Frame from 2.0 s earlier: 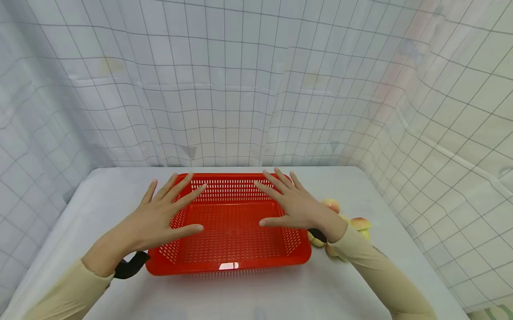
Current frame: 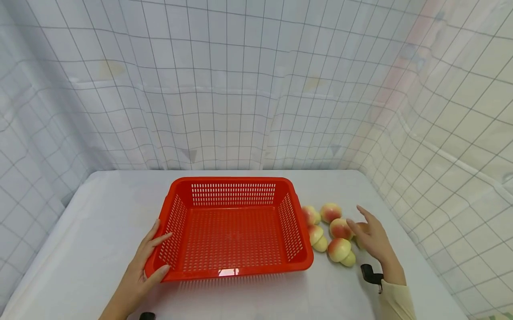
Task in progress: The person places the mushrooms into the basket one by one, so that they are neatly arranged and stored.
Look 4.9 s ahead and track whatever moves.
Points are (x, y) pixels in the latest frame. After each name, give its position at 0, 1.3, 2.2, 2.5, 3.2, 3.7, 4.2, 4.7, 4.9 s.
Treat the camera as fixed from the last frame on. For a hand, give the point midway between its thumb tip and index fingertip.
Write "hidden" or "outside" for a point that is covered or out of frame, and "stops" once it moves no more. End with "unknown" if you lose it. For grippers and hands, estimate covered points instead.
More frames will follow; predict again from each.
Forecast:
yellow toy mushroom with red-tipped cap: hidden (362, 233) (363, 231) (363, 229) (363, 221) (355, 217) (337, 212) (317, 207) (309, 207)
right hand: (344, 213) (356, 227) (354, 225) (357, 223) (357, 215) (347, 212) (328, 207) (306, 204) (297, 204)

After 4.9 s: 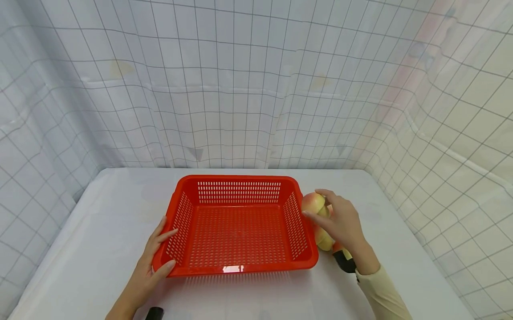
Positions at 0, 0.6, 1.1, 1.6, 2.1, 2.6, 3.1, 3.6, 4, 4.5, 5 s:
yellow toy mushroom with red-tipped cap: (314, 205) (294, 198) (279, 192) (265, 187) (250, 182) (232, 183) (218, 191) (212, 202) (210, 209) (210, 213) (209, 214)
right hand: (302, 203) (281, 198) (265, 192) (252, 188) (237, 183) (220, 183) (206, 192) (199, 200) (197, 207) (196, 211) (195, 213)

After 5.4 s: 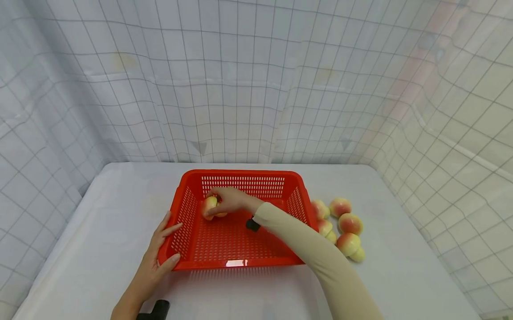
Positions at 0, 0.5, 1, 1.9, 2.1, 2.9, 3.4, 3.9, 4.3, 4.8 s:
right hand: (199, 207) (200, 204) (208, 195) (270, 186) (291, 180) (345, 201) (342, 217) stops

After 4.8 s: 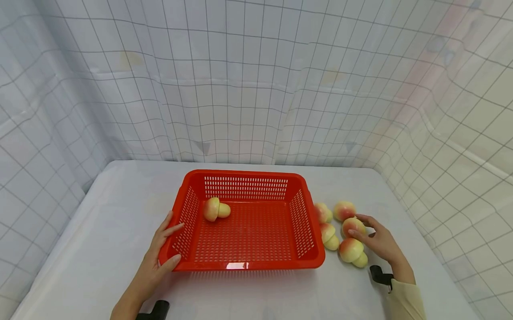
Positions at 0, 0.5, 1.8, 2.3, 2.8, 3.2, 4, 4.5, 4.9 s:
yellow toy mushroom with red-tipped cap: (354, 228) (358, 229) (363, 230) (364, 229) (366, 222) (362, 219) (340, 220) (325, 213) (315, 207)
right hand: (345, 224) (348, 225) (351, 222) (355, 220) (357, 215) (351, 212) (328, 214) (312, 207) (299, 202)

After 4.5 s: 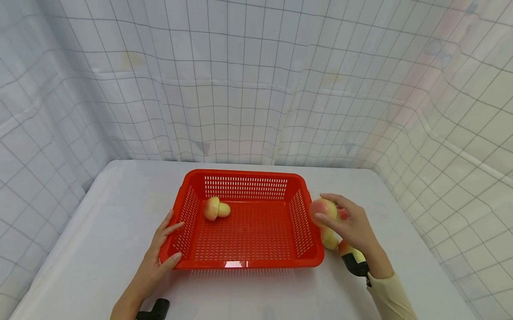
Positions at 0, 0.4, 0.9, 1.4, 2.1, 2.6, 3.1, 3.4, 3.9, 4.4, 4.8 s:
yellow toy mushroom with red-tipped cap: (323, 212) (313, 206) (301, 200) (287, 191) (268, 185) (258, 188) (251, 194) (249, 200) (247, 204) stops
right hand: (311, 207) (298, 202) (285, 197) (271, 188) (251, 183) (243, 187) (234, 193) (232, 198) (230, 203) stops

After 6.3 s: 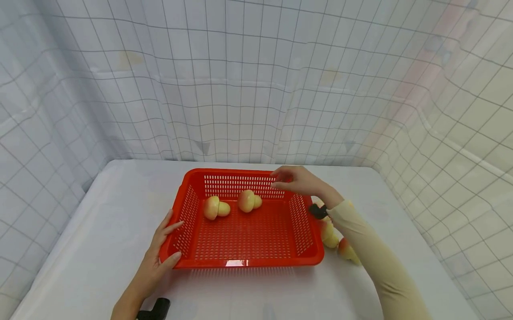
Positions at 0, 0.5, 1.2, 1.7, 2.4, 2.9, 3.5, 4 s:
right hand: (265, 182) (317, 172) (333, 200) (332, 207) (336, 204) (336, 208) stops

